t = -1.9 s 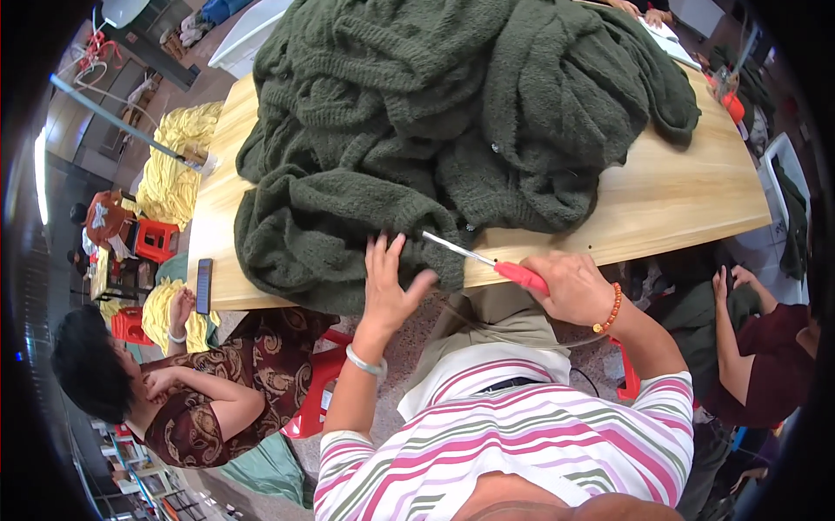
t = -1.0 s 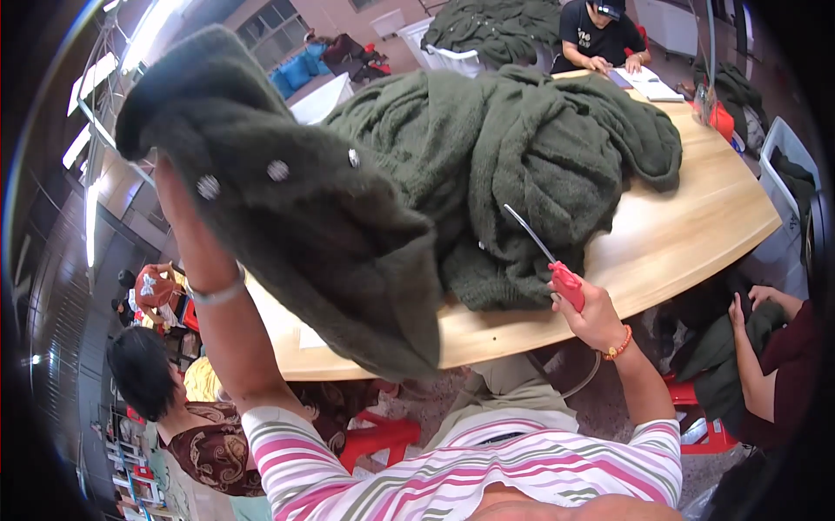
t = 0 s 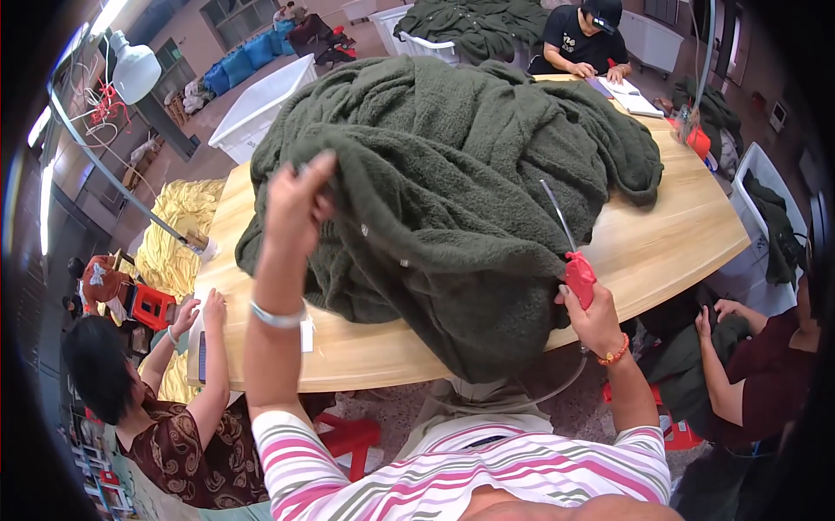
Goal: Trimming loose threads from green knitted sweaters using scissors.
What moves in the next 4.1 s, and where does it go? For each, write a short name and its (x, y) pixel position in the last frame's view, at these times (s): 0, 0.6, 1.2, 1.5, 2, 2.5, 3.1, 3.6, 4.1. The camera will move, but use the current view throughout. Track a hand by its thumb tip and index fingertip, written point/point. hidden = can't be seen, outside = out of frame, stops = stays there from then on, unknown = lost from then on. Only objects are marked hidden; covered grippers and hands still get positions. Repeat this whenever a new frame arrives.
red air blow gun with metal nozzle: (579, 277) (569, 271) (495, 329) (506, 344) (488, 282) (490, 283) (495, 295) (503, 286) (471, 278)
green knitted buttoned sweater: (450, 260) (471, 262) (456, 256) (450, 270) (450, 277) (442, 267) stops
left hand: (324, 154)/(322, 153) (418, 149)/(421, 142) (450, 183)/(388, 152) (395, 180)/(391, 166) (389, 192)/(398, 185) (413, 204)/(412, 193) (415, 223)/(414, 214) (389, 163)/(366, 160) (374, 196)/(372, 179)
right hand: (565, 288)/(564, 280) (560, 281)/(557, 264) (493, 343)/(484, 321) (504, 352)/(496, 330) (488, 299)/(488, 279) (489, 298)/(491, 279) (495, 311)/(496, 289) (498, 302)/(498, 279) (473, 294)/(473, 272)

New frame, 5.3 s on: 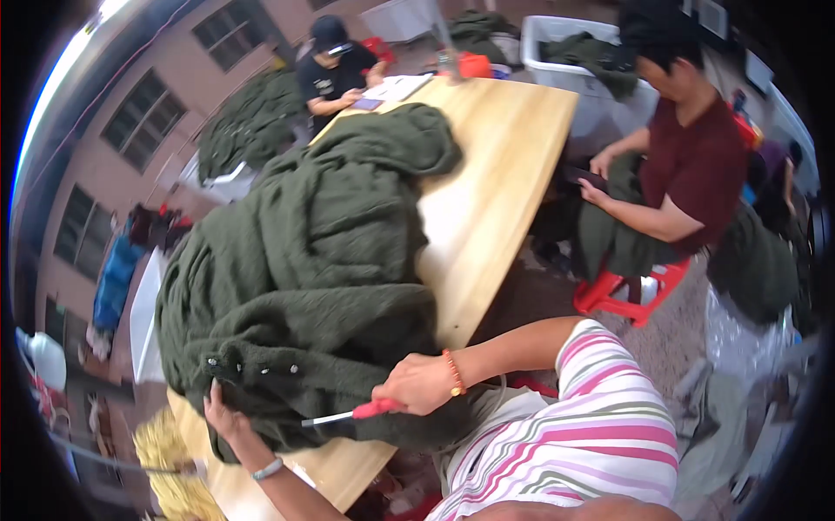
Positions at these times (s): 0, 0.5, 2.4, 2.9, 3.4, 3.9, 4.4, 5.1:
red air blow gun with metal nozzle: (372, 409) hidden (163, 389) (380, 247) (437, 235) (439, 264) (427, 373) (422, 284)
green knitted buttoned sweater: (333, 365) (410, 288) (480, 150) stops
green knitted buttoned sweater: hidden hidden (275, 243) (298, 345) (264, 309) (335, 317) (335, 324) (324, 311)
left hand: (212, 382)/(208, 375) (358, 320)/(345, 287) (231, 333)/(222, 339) (191, 377)/(197, 354) (112, 278)/(113, 262) (264, 310)/(253, 292) (287, 376)/(281, 338) (196, 264)/(186, 266)
right hand: (396, 411)/(389, 400) (423, 273)/(402, 241) (202, 372)/(203, 358) (377, 274)/(357, 256) (426, 261)/(404, 239) (432, 283)/(416, 265) (428, 392)/(414, 370) (414, 304)/(398, 286)

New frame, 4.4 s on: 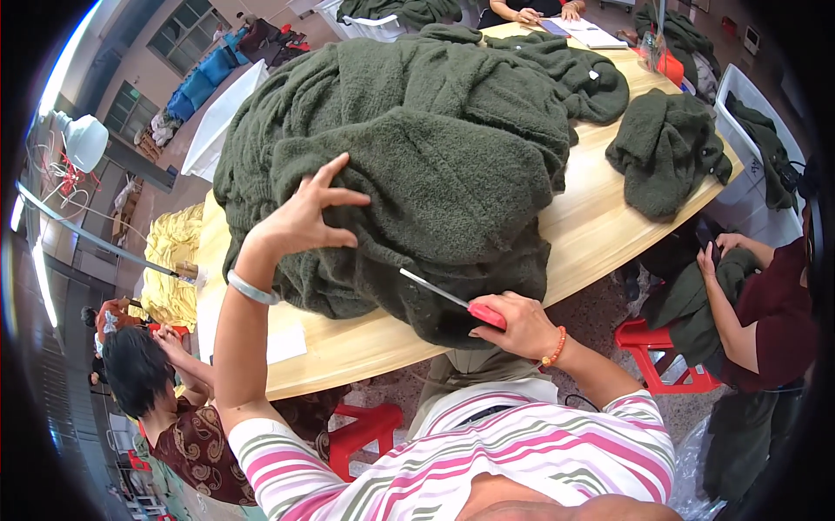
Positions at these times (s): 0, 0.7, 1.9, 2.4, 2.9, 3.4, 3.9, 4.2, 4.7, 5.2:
red air blow gun with metal nozzle: (487, 314) (544, 230) (481, 225) (499, 281) (480, 270) (517, 286) (520, 302) (513, 305) (546, 335) (538, 325)
green knitted buttoned sweater: (431, 215) (423, 195) (431, 239) (436, 234) (438, 233) (433, 239) (441, 234) (436, 235) (444, 243) (439, 248)
left hand: (349, 242)/(364, 200) (306, 83)/(293, 81) (413, 234)/(407, 209) (428, 224)/(399, 179) (429, 225)/(407, 180) (433, 247)/(421, 232) (435, 240)/(431, 227) (438, 250)/(435, 234) (463, 290)/(467, 270) (429, 270)/(424, 249)
right hand: (476, 333)/(477, 304) (525, 245)/(519, 216) (468, 245)/(459, 226) (503, 295)/(497, 265) (492, 287)/(489, 262) (519, 301)/(517, 274) (531, 319)/(532, 299) (526, 321)/(527, 302) (555, 348)/(555, 328) (541, 333)/(537, 314)

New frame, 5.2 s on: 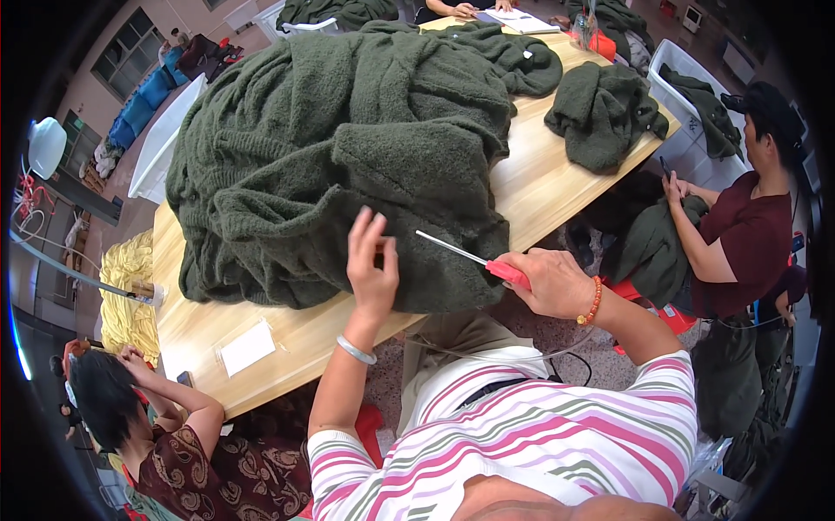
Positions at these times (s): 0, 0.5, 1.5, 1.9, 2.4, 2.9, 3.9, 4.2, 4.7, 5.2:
red air blow gun with metal nozzle: (508, 274) (491, 272) (444, 155) (506, 232) (463, 283) (465, 284) (489, 249) (478, 281) (460, 294) (448, 290)
green knitted buttoned sweater: (398, 215) (396, 218) (362, 248) (375, 299) (384, 329) (389, 324) (374, 297) (367, 295) (378, 286) (374, 288)
left hand: (390, 240)/(384, 216) (378, 226)/(377, 214) (256, 296)/(228, 287) (270, 304)/(249, 277) (291, 371)/(277, 317) (296, 313)/(295, 291) (344, 282)/(303, 276) (317, 292)/(310, 284) (353, 278)/(349, 269) (350, 272)/(357, 271)
right hand: (512, 281)/(504, 264) (502, 284)/(496, 267) (441, 180)/(429, 145) (505, 257)/(480, 233) (468, 297)/(439, 270) (473, 295)/(449, 267) (487, 258)/(473, 232) (477, 285)/(454, 260) (466, 303)/(453, 286) (457, 297)/(440, 280)

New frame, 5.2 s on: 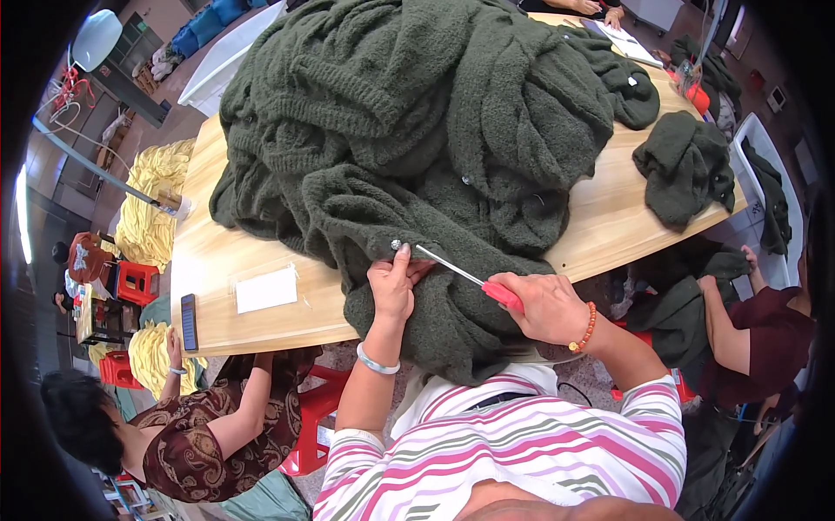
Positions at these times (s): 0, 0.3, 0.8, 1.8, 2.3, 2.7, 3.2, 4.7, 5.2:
red air blow gun with metal nozzle: (502, 296) (493, 290) (519, 285) (517, 334) (516, 337) (533, 282) (458, 342) (609, 231) (678, 275)
green knitted buttoned sweater: (424, 267) (423, 272) (423, 277) (420, 277) (418, 273) (410, 278) (402, 292) (243, 269) (243, 269)
left hand: (403, 243)/(411, 244) (413, 248)/(419, 244) (433, 271)/(413, 257) (404, 283)/(407, 273) (410, 293)/(410, 287) (428, 307)/(367, 286) (387, 318)/(364, 293) (466, 245)/(471, 195) (588, 193)/(606, 186)
right hand: (509, 305)/(498, 283) (506, 302)/(496, 281) (518, 293)/(508, 271) (528, 339)/(515, 318) (523, 341)/(508, 322) (537, 299)/(531, 275) (474, 347)/(450, 327) (589, 238)/(594, 204) (666, 267)/(673, 250)

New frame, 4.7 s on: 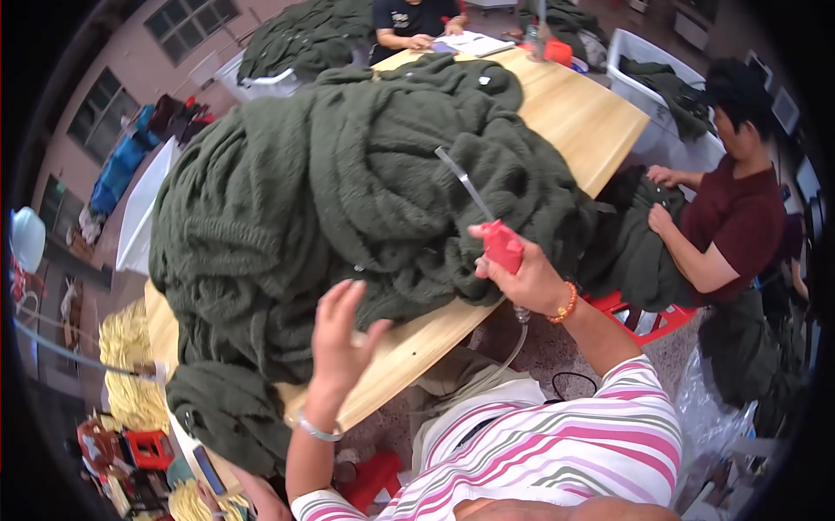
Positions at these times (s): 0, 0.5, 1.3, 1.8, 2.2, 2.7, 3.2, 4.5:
red air blow gun with metal nozzle: (501, 245) (600, 234) (498, 249) (517, 265) (512, 315) (509, 277) (507, 109) (423, 254)
green knitted buttoned sweater: (515, 202) (508, 198) (366, 286) (418, 275) (416, 274) (406, 288) (399, 214) (380, 286)
left hand: (382, 324)/(361, 284) (471, 219)/(482, 203) (146, 366)/(134, 355) (418, 261)/(401, 222) (399, 260)/(390, 262) (326, 223)/(342, 229) (126, 74)/(132, 89) (283, 202)/(285, 202)
right hand: (484, 263)/(476, 228) (583, 236)/(584, 214) (483, 262)/(479, 230) (502, 280)/(496, 248) (510, 331)/(496, 303) (498, 293)/(486, 256) (526, 190)/(507, 166) (416, 272)/(409, 242)

